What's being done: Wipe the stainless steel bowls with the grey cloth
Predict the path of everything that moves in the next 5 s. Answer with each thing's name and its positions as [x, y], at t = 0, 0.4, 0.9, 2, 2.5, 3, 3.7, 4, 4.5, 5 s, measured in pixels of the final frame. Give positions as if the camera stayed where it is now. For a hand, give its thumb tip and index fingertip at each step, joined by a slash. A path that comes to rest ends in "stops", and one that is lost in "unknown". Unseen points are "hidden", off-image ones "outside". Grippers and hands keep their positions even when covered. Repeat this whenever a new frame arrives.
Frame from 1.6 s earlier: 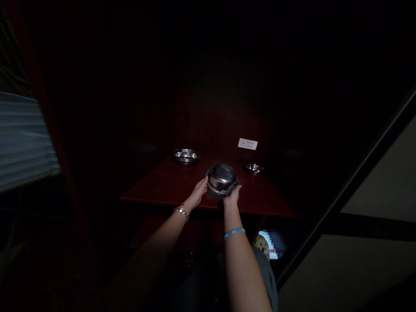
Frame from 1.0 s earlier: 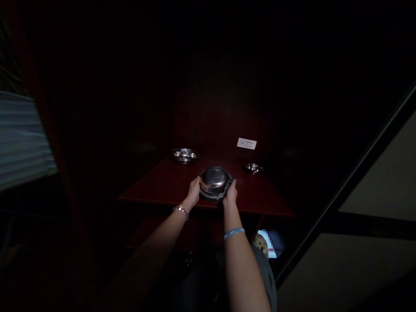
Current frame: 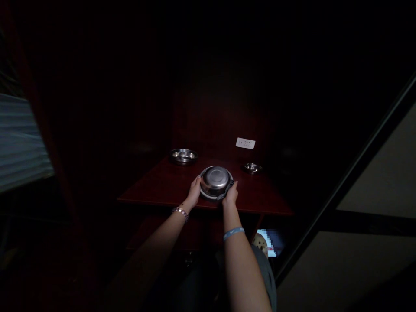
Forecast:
grey cloth: [229, 188] [231, 189] [229, 188] [228, 188] [230, 189] [230, 189] [229, 189] [228, 188] [230, 181] [234, 180]
right hand: [236, 182]/[229, 182] [241, 185]/[232, 183] [235, 181]/[228, 183] [234, 184]/[227, 183] [238, 185]/[227, 178] [236, 185]/[228, 180] [235, 185]/[228, 182] [234, 185]/[227, 182] [239, 183]/[232, 181] [245, 183]/[239, 181]

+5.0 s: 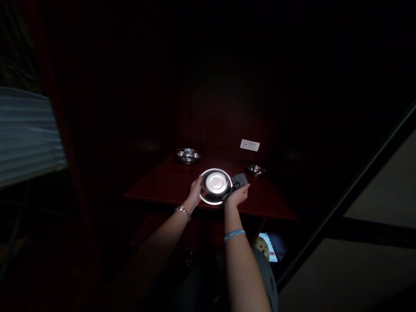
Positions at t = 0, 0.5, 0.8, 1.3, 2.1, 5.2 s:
grey cloth: [239, 181] [235, 178] [233, 177] [229, 176] [223, 176] [196, 175]
right hand: [249, 185]/[243, 182] [245, 182]/[238, 179] [243, 180]/[236, 178] [237, 177]/[232, 176] [228, 176]/[227, 172] [196, 191]/[191, 178]

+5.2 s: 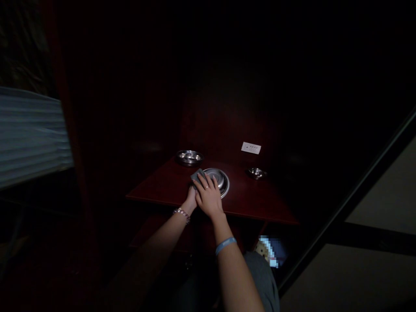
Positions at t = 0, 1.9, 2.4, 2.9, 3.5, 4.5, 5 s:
stainless steel bowl: [216, 182] [215, 187] [216, 189] [226, 184] [222, 185] stops
grey cloth: [198, 178] [229, 190] [232, 193] stops
left hand: [200, 180]/[203, 174] [201, 177]/[205, 178] [204, 176]/[209, 178] [215, 184]/[216, 184] [210, 180]/[213, 179] stops
right hand: [197, 193]/[193, 180] [236, 184]/[229, 183] unknown

